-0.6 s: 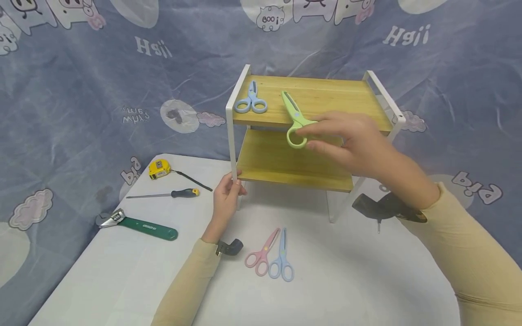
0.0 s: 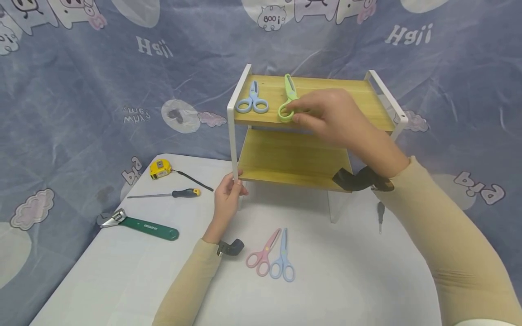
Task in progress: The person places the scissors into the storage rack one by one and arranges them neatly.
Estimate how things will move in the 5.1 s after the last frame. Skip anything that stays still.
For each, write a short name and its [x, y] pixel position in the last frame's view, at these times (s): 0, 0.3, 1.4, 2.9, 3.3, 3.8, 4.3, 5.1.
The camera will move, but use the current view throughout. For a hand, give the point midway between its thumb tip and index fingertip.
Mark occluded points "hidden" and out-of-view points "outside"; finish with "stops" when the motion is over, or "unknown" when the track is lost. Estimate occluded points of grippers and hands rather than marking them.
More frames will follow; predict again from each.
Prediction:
right hand: [295, 113] [293, 105] [291, 108] [292, 106] [291, 106] [292, 106] [293, 118] [303, 204]

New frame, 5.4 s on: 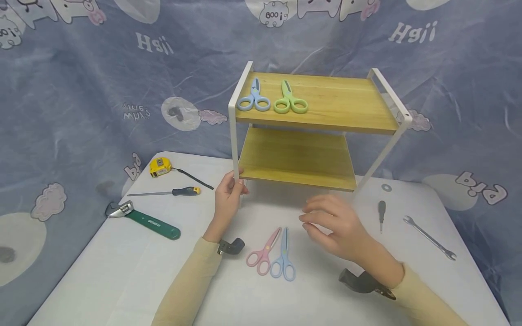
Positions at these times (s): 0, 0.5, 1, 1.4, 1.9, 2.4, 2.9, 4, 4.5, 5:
right hand: [309, 223] [304, 251] [295, 268] [293, 272] [291, 279] [292, 278] [295, 282] [300, 283] [291, 273] [291, 278]

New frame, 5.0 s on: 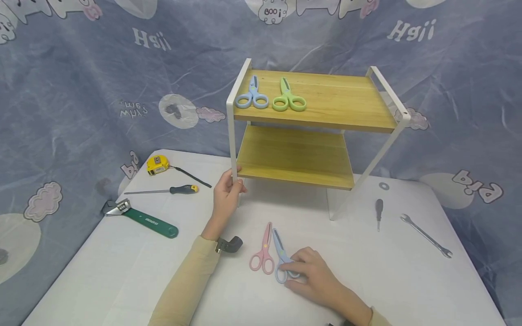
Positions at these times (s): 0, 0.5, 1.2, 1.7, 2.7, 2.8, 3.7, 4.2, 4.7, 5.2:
light blue scissors: [283, 258] [283, 258] [282, 257] [282, 257] [281, 256] [282, 256] [308, 224] [339, 191] [343, 120] [326, 104]
right hand: [289, 276] [288, 275] [288, 275] [288, 274] [288, 271] [289, 270] [321, 240] [362, 209] [361, 138] [330, 114]

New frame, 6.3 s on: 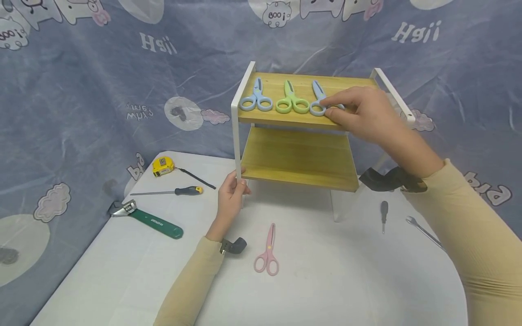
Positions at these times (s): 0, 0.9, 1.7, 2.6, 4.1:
right hand: [329, 107] [329, 108] [329, 108] [339, 133] [287, 259]

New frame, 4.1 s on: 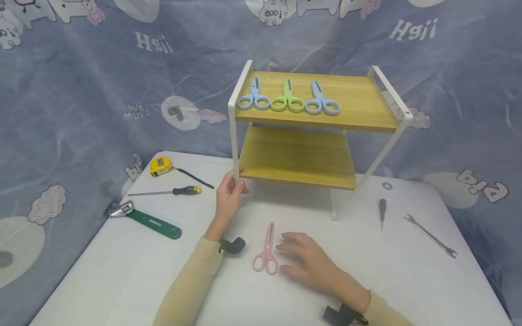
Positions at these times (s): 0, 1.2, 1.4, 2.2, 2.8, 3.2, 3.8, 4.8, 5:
pink scissors: [268, 250] [273, 255] [273, 255] [279, 257] [278, 259] [277, 258] [277, 258] [304, 221] [311, 210]
right hand: [286, 258] [288, 276] [288, 274] [290, 272] [287, 278] [287, 278] [285, 279] [315, 242] [324, 232]

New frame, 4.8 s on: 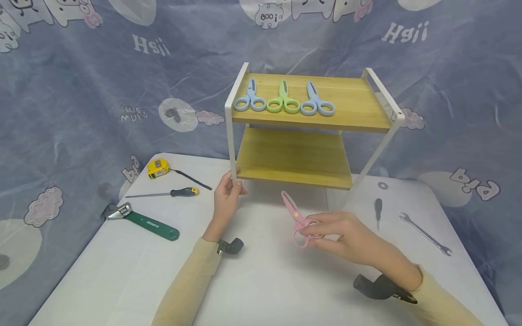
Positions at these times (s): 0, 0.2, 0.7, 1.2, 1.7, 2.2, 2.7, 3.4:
pink scissors: [300, 220] [307, 209] [339, 160] [340, 111] [350, 92] [350, 98] stops
right hand: [311, 240] [320, 231] [359, 185] [354, 129] [353, 103] [354, 104] [354, 109] [354, 110]

